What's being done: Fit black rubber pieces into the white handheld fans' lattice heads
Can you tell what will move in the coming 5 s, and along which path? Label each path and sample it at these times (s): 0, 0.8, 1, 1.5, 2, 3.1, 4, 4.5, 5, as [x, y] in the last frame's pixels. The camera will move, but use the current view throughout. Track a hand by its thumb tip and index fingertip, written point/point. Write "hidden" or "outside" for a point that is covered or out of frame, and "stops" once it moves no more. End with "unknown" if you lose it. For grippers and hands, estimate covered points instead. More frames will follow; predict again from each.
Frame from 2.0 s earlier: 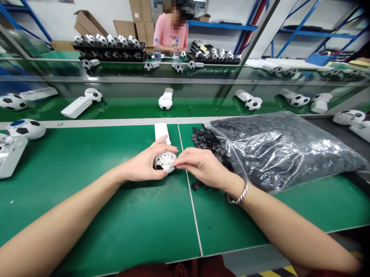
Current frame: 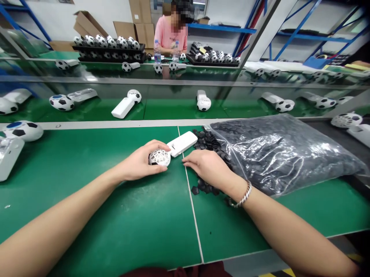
black rubber piece: hidden hidden [179, 159] [171, 166] [171, 166] [171, 166] hidden hidden hidden
left hand: [164, 168]/[171, 151] [173, 171]/[172, 155] [172, 171]/[173, 155] [170, 170]/[174, 156] [170, 169]/[174, 157] [171, 169]/[175, 159] unknown
right hand: [186, 164]/[184, 165] [180, 163]/[169, 157] [182, 161]/[177, 160] [173, 167]/[172, 167] [171, 166]/[175, 166] [173, 166]/[175, 168] [289, 94]/[294, 91] unknown

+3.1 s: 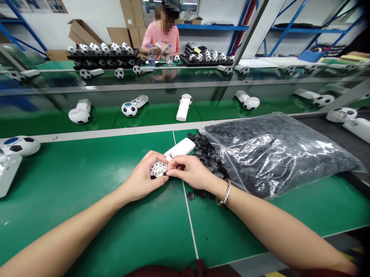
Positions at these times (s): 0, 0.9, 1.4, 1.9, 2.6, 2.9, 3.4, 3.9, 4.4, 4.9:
white handheld fan with soccer-ball head: [171, 157] hidden hidden [177, 156] [124, 203] [115, 201] [113, 204] [113, 203] [110, 204] [115, 198]
white handheld fan with soccer-ball head: [247, 100] [247, 100] hidden hidden [161, 139] stops
black rubber piece: [165, 173] hidden hidden hidden hidden [126, 210] [130, 215] [131, 210] [123, 213] [125, 208]
right hand: [167, 173]/[169, 175] [280, 94]/[285, 90] unknown

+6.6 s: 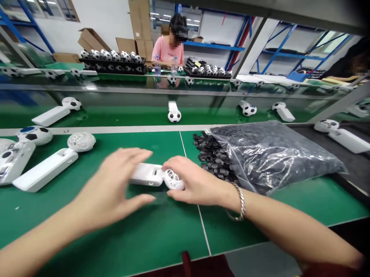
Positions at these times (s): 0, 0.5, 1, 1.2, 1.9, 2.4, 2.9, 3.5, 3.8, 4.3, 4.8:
white handheld fan with soccer-ball head: [157, 176] [158, 166] [158, 171] [159, 170] [157, 176] [158, 173] [158, 177] [153, 168] [153, 167] [155, 165] [160, 164]
black rubber piece: hidden hidden hidden [185, 165] [172, 176] [171, 175] [173, 185] [165, 176] [164, 177] [163, 178] hidden
black rubber piece: hidden hidden hidden hidden hidden hidden hidden [178, 172] [177, 174] [176, 178] [172, 182]
left hand: [146, 187]/[148, 154] [161, 171]/[162, 151] [161, 178]/[164, 153] [169, 176]/[172, 150] [175, 179]/[175, 155] [174, 177]/[175, 155] [163, 180]/[182, 162] [164, 177]/[178, 157] [180, 177]/[175, 158] [180, 185]/[176, 161] [176, 186]/[175, 161]
right hand: [172, 193]/[163, 170] [195, 170]/[196, 168] [193, 167]/[196, 169] [188, 164]/[187, 165] [175, 175]/[173, 161] [175, 176]/[173, 160] [197, 156]/[199, 155] [182, 173]/[177, 173] [178, 174]/[178, 163] [193, 148]/[194, 148] [193, 156]/[190, 157]

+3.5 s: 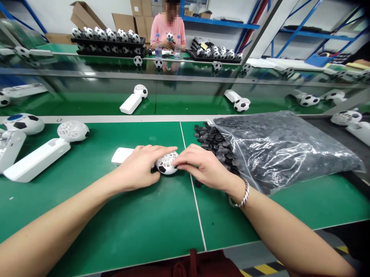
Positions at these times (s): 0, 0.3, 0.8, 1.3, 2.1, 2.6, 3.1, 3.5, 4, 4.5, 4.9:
white handheld fan with soccer-ball head: [149, 160] [148, 160] [151, 158] [157, 157] [162, 155] [162, 153] [163, 151] [161, 150] [162, 152] [164, 156] [169, 154]
black rubber piece: [175, 166] [174, 167] [173, 172] [169, 176] [161, 176] hidden hidden hidden hidden hidden hidden
black rubber piece: hidden hidden hidden [190, 148] [178, 174] [174, 174] [172, 174] [169, 171] hidden hidden hidden
left hand: [161, 170]/[176, 150] [177, 171]/[172, 151] [176, 179]/[174, 153] [173, 180]/[173, 153] [166, 183]/[178, 159] [174, 177]/[178, 160] [169, 175]/[176, 162] [167, 175]/[175, 161] [168, 180]/[176, 161] [167, 189]/[172, 159] [166, 182]/[172, 157]
right hand: [179, 167]/[173, 167] [175, 167]/[175, 156] [193, 139]/[194, 140] [192, 148]/[189, 150] [181, 176]/[180, 175] [174, 174]/[178, 172] [171, 174]/[179, 171] [170, 170]/[176, 169] [177, 155]/[181, 155] [199, 145]/[194, 150] [192, 149]/[185, 155]

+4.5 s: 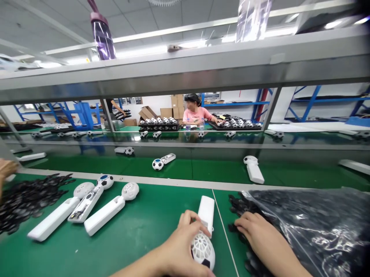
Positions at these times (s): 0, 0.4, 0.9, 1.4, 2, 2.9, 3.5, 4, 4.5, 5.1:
white handheld fan with soccer-ball head: [113, 209] [113, 209] [113, 209] [113, 209] [113, 209] [113, 209] [113, 209] [147, 218] [188, 229] [191, 230]
white handheld fan with soccer-ball head: [204, 232] [211, 232] [211, 233] [212, 233] [215, 235] [215, 230] [200, 166] [207, 176] stops
black rubber piece: hidden hidden hidden hidden [223, 237] [207, 251] hidden hidden hidden hidden
left hand: outside/[211, 238] [207, 275]/[211, 235] [207, 271]/[211, 236] [206, 269]/[210, 235] [197, 262]/[209, 234] [206, 254]/[210, 237] [190, 174]/[186, 165] unknown
right hand: [240, 224]/[235, 230] [233, 229]/[226, 237] [230, 230]/[226, 237] [239, 238]/[235, 238] [227, 233]/[227, 240] [208, 250]/[211, 251] [237, 223]/[235, 213] [237, 225]/[236, 227] [229, 230]/[232, 233] [223, 243]/[213, 243]

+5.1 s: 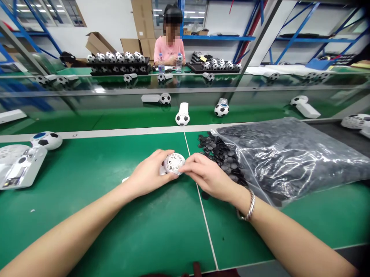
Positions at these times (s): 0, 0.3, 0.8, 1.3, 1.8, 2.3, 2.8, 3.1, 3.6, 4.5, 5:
white handheld fan with soccer-ball head: [161, 168] [160, 170] [161, 169] [159, 167] [158, 167] [156, 164] [156, 165] [156, 164] [160, 165] [157, 151] [165, 156]
black rubber piece: hidden [174, 173] [176, 173] [171, 175] [171, 175] [167, 173] [165, 175] [164, 175] [163, 178] hidden hidden
black rubber piece: hidden hidden hidden hidden [193, 161] [185, 165] [178, 175] [177, 175] [176, 181] [155, 168] [162, 175]
black rubber piece: hidden hidden hidden hidden hidden hidden hidden hidden [192, 163] [188, 164] [185, 165]
left hand: [177, 175]/[175, 153] [179, 178]/[176, 153] [177, 175]/[176, 154] [162, 172]/[177, 154] [162, 172]/[178, 155] [159, 169]/[177, 154] [178, 181]/[177, 157] [179, 178]/[178, 159] [176, 184]/[180, 162] [160, 173]/[171, 156] [167, 179]/[178, 160]
right hand: [187, 172]/[179, 173] [179, 175]/[175, 173] [183, 167]/[181, 154] [196, 155]/[194, 154] [192, 155]/[193, 154] [190, 166]/[185, 166] [182, 175]/[181, 176] [178, 176]/[182, 175] [193, 162]/[194, 160] [182, 170]/[180, 172] [185, 168]/[179, 162]

